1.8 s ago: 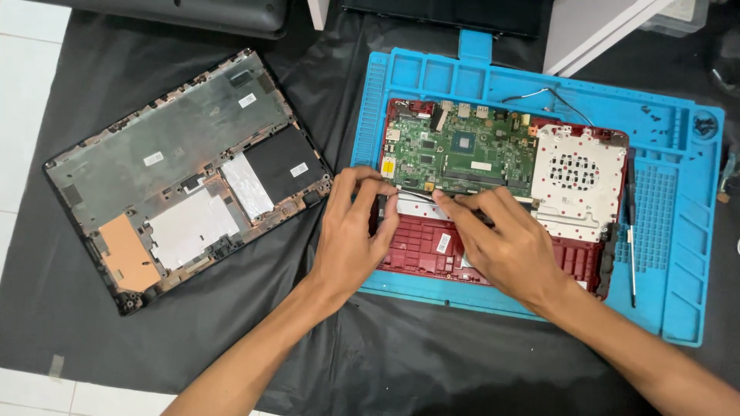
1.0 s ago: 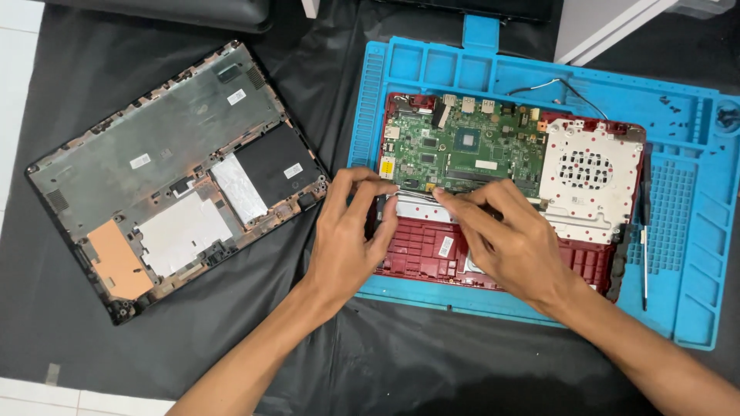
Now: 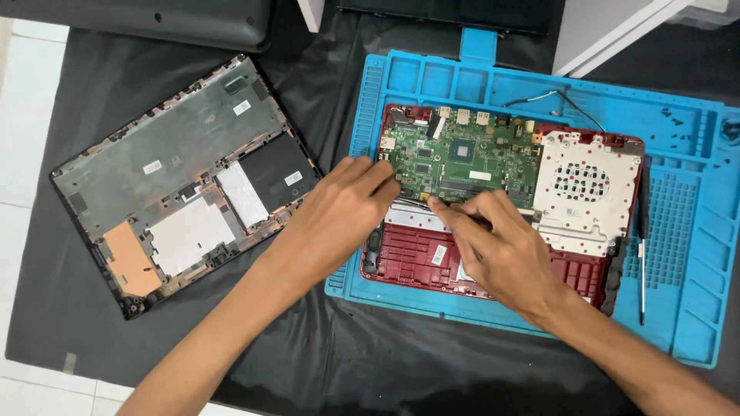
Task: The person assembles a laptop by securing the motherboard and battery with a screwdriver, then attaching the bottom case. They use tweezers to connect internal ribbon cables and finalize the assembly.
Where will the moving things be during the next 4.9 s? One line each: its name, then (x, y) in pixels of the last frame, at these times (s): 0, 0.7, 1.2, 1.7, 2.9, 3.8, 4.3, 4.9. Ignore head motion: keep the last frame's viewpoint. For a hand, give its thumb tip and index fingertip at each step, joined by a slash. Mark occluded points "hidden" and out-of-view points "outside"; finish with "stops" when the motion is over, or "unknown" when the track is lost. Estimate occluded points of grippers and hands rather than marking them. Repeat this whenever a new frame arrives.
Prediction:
metal tweezers: (425, 206) (426, 210) (457, 195) (671, 200) (662, 219) stops
flat black laptop battery: (445, 12) (445, 12) (445, 12) (445, 12) (445, 12) outside outside (453, 127)
left hand: (368, 210)/(385, 192) (377, 213)/(383, 206) (391, 187)/(393, 170) (402, 191)/(394, 156) (395, 189)/(386, 157) (392, 190)/(385, 156) (383, 187)/(380, 154) (350, 173)/(357, 156)
right hand: (454, 227)/(431, 201) (460, 235)/(433, 202) (511, 243)/(481, 195) (674, 231)/(694, 222) (431, 153)/(440, 133) (419, 36)/outside (423, 34)/outside (456, 190)/(479, 72)

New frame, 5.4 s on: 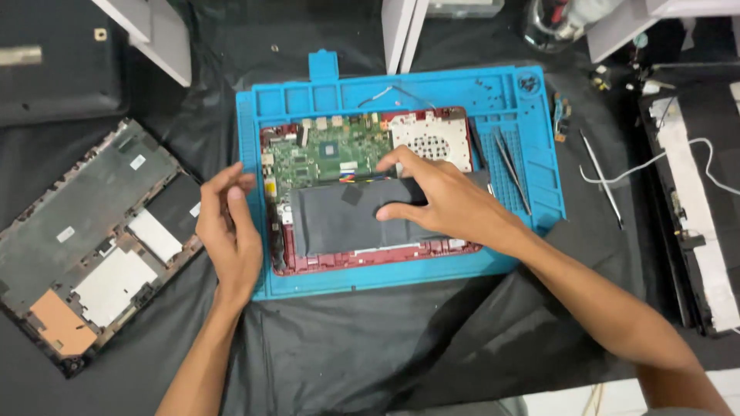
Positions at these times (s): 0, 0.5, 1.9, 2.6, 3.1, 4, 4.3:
flat black laptop battery: (387, 211) (379, 221) (382, 235) stops
black screwdriver with blue cap: (487, 179) (487, 179) (487, 179) (487, 179) (487, 179) (502, 185) (551, 153)
left hand: (235, 191)/(238, 170) (239, 187)/(247, 172) (333, 232)/(319, 204) (393, 270)/(381, 231) (393, 270)/(381, 230) (392, 245)/(388, 222) (426, 194)/(423, 178)
right hand: (378, 220)/(384, 169) (365, 230)/(372, 190) (481, 242)/(470, 193) (480, 255)/(476, 222) (531, 200)/(535, 185) (491, 168)/(499, 139) (545, 141)/(545, 113)

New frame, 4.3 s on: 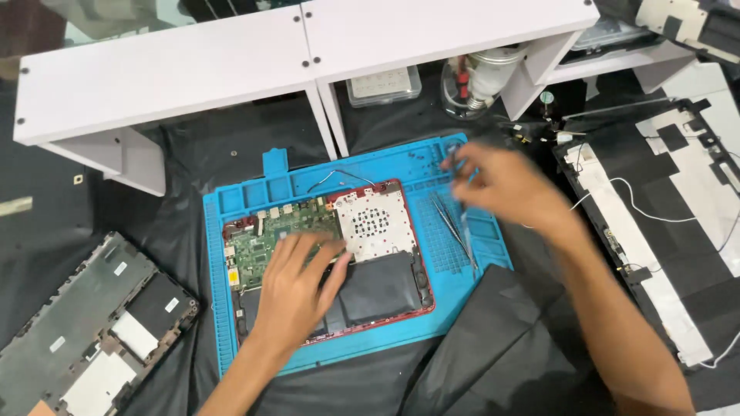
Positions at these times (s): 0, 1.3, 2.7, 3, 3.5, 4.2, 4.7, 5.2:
black screwdriver with blue cap: (461, 202) (525, 139) (521, 153) (512, 165) (482, 214) (484, 238) (445, 235) (428, 234)
tiny black screw: hidden hidden (392, 177) (380, 190) (363, 233) (382, 256) (400, 257) (395, 256)
left hand: (346, 258)/(340, 244) (416, 166)/(416, 163) (385, 184)/(374, 173) (378, 199)/(365, 190) (355, 235)/(349, 234) (373, 258)/(371, 256) (398, 282)/(392, 254) (408, 303)/(400, 269)
right hand: (457, 191)/(454, 166) (538, 145)/(540, 123) (543, 151)/(575, 142) (537, 157)/(569, 145) (504, 209)/(530, 192) (494, 231)/(515, 218) (465, 227)/(496, 213) (441, 240)/(458, 220)

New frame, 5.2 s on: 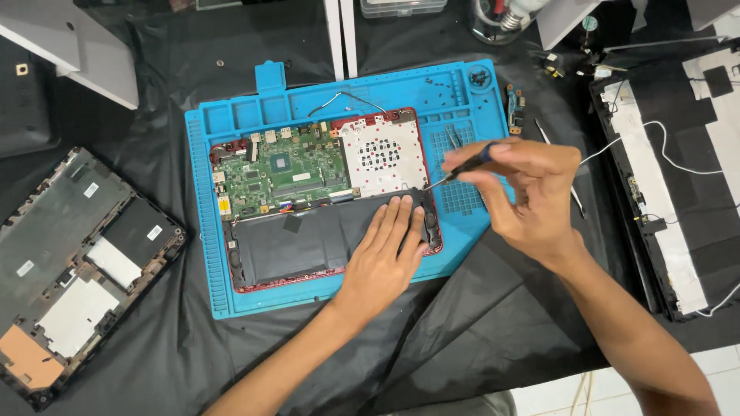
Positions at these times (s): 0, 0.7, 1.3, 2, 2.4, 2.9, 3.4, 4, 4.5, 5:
black screwdriver with blue cap: (465, 166) (454, 173) (427, 157) (384, 168) (423, 150) (444, 159) (456, 155) (447, 161) (442, 161) (444, 180)
tiny black screw: (422, 192) (422, 196) (412, 192) (392, 199) (394, 194) hidden hidden hidden hidden hidden
left hand: (421, 247)/(416, 210) (434, 268)/(419, 214) (511, 362)/(535, 330) (524, 406)/(565, 382) (520, 367)/(497, 353) (374, 124)/(365, 122) (413, 109)/(415, 107) (403, 98)/(396, 87) (388, 184)/(380, 180) (380, 184)/(375, 175)
right hand: (475, 176)/(506, 150) (452, 181)/(485, 147) (443, 155)/(451, 128) (390, 154)/(387, 127) (440, 136)/(442, 105) (461, 164)/(476, 131) (472, 152)/(493, 130) (456, 171)/(471, 149) (453, 170)/(471, 144) (456, 186)/(467, 169)

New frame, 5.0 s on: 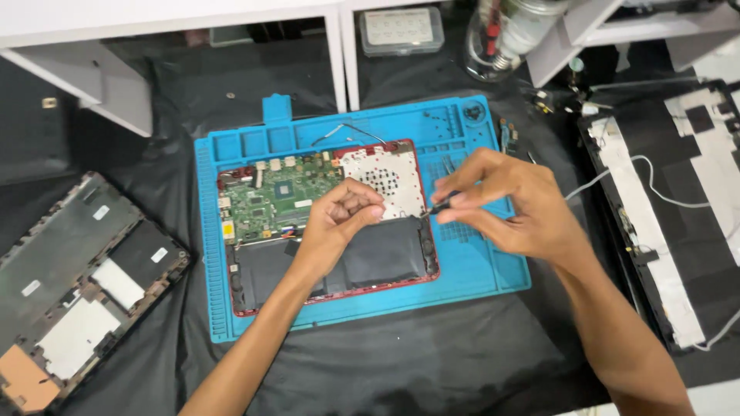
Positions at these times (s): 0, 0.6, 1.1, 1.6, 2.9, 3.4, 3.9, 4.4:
black screwdriver with blue cap: (437, 208) (464, 152) (451, 154) (452, 155) (451, 156) (470, 131) (400, 131) (191, 239)
left hand: (380, 211)/(376, 203) (363, 203)/(358, 196) (361, 202)/(359, 195) (358, 201)/(356, 196) (364, 204)/(360, 199) (336, 201)/(334, 160) (220, 244)/(200, 212) (236, 268)/(188, 208)
right hand: (448, 214)/(457, 198) (474, 158)/(493, 126) (468, 159)/(486, 130) (469, 159)/(485, 128) (465, 157)/(487, 131) (478, 139)/(499, 112) (411, 129)/(454, 78) (224, 238)/(189, 208)

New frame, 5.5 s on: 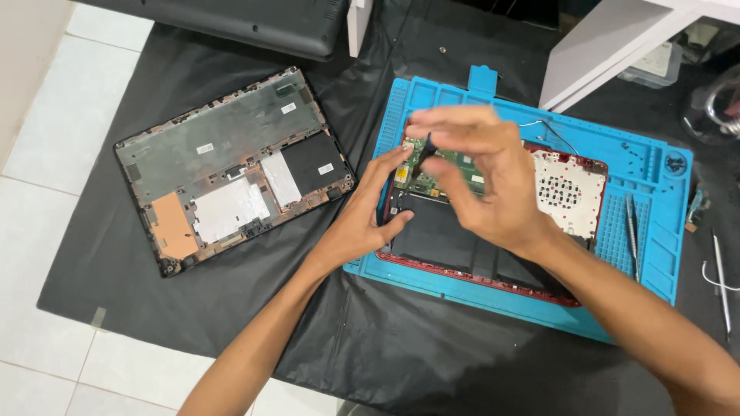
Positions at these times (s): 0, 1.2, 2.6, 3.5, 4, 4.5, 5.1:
black screwdriver with blue cap: (424, 156) (435, 167) (437, 184) (474, 83) (470, 37) (456, 52) (456, 52)
laptop bottom case: (232, 170) (232, 170) (232, 170) (232, 170) (232, 170) (229, 176) (217, 207)
left hand: (410, 218)/(410, 148) (419, 215)/(415, 159) (415, 212)/(416, 169) (399, 188)/(387, 150) (398, 193)/(398, 173) (338, 202)/(324, 180) (284, 258)/(309, 224)
right hand: (420, 175)/(446, 139) (422, 178)/(450, 149) (421, 200)/(444, 181) (491, 94)/(490, 83) (487, 49)/(480, 34) (479, 116)/(475, 92) (438, 221)/(430, 184)

